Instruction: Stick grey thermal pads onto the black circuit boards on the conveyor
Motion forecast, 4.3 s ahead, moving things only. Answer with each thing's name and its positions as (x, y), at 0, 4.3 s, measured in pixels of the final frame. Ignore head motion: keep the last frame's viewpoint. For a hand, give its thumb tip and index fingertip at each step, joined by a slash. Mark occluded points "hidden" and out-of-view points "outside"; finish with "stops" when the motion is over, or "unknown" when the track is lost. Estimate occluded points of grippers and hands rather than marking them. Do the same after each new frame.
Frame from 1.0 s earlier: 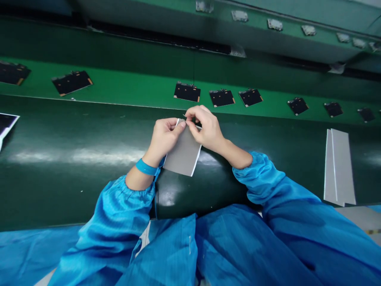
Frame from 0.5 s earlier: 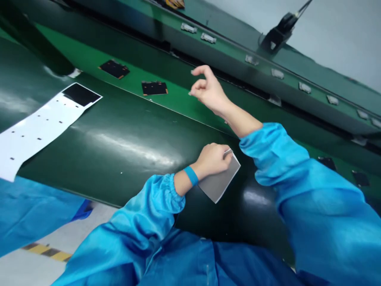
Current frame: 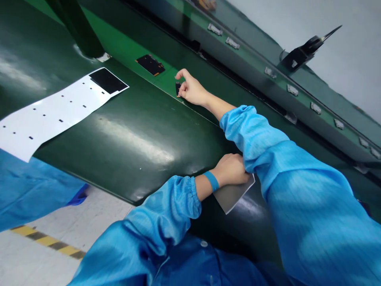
grey thermal pad sheet with white backing: (234, 188) (242, 174)
left hand: (247, 173)/(243, 173) (252, 153)/(241, 154)
right hand: (182, 96)/(178, 83) (253, 157)/(249, 156)

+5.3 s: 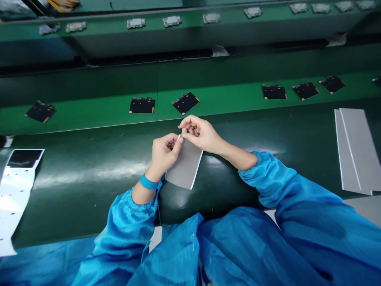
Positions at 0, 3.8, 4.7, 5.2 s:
grey thermal pad sheet with white backing: (185, 162) (186, 169) (182, 177) hidden
left hand: (186, 139)/(180, 148) (186, 147)/(187, 147) (182, 156)/(186, 147) unknown
right hand: (183, 135)/(181, 129) (103, 105)/(95, 97) (58, 116)/(57, 116) (69, 115)/(68, 117)

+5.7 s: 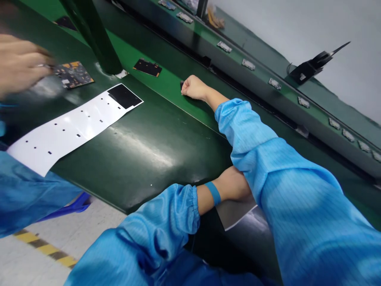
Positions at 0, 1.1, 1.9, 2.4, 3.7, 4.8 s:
grey thermal pad sheet with white backing: hidden (234, 197) (271, 210) (267, 209) (254, 207) (233, 223)
small grey thermal pad: hidden hidden hidden hidden (289, 183) (200, 111)

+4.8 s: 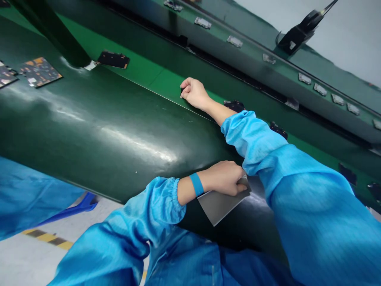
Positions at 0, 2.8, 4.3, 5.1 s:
grey thermal pad sheet with white backing: (222, 200) (226, 204) (224, 195) (249, 177)
left hand: (244, 189)/(239, 185) (248, 195)/(247, 184) (245, 183)/(245, 181) (267, 162)/(254, 156)
right hand: (182, 96)/(182, 89) (149, 80)/(148, 82) (182, 83)/(195, 97) (267, 161)/(267, 160)

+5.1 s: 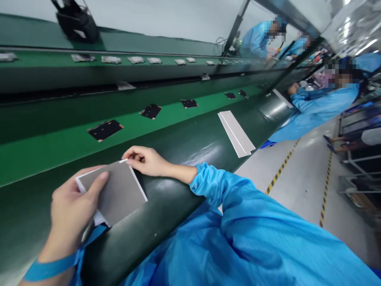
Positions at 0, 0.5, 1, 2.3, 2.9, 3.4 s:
grey thermal pad sheet with white backing: (115, 193) (128, 187) (123, 190) (126, 194) (109, 197) (106, 196)
left hand: (109, 170)/(105, 171) (118, 172)/(121, 176) (118, 172)/(118, 178) (121, 173)/(122, 178) (101, 178)/(97, 180) (103, 172)/(98, 170)
right hand: (121, 163)/(124, 161) (117, 175)/(126, 168) (130, 167)/(132, 165) (136, 145)/(146, 140) (136, 150)/(140, 144) (134, 152)/(138, 143)

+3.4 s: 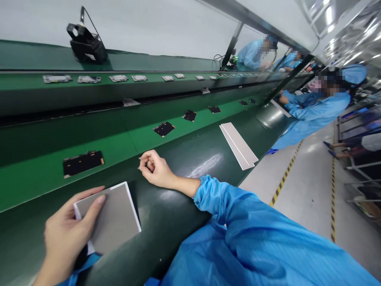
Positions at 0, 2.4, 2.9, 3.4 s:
grey thermal pad sheet with white backing: (110, 218) hidden (142, 235) (145, 231)
right hand: (139, 170)/(143, 160) outside outside outside

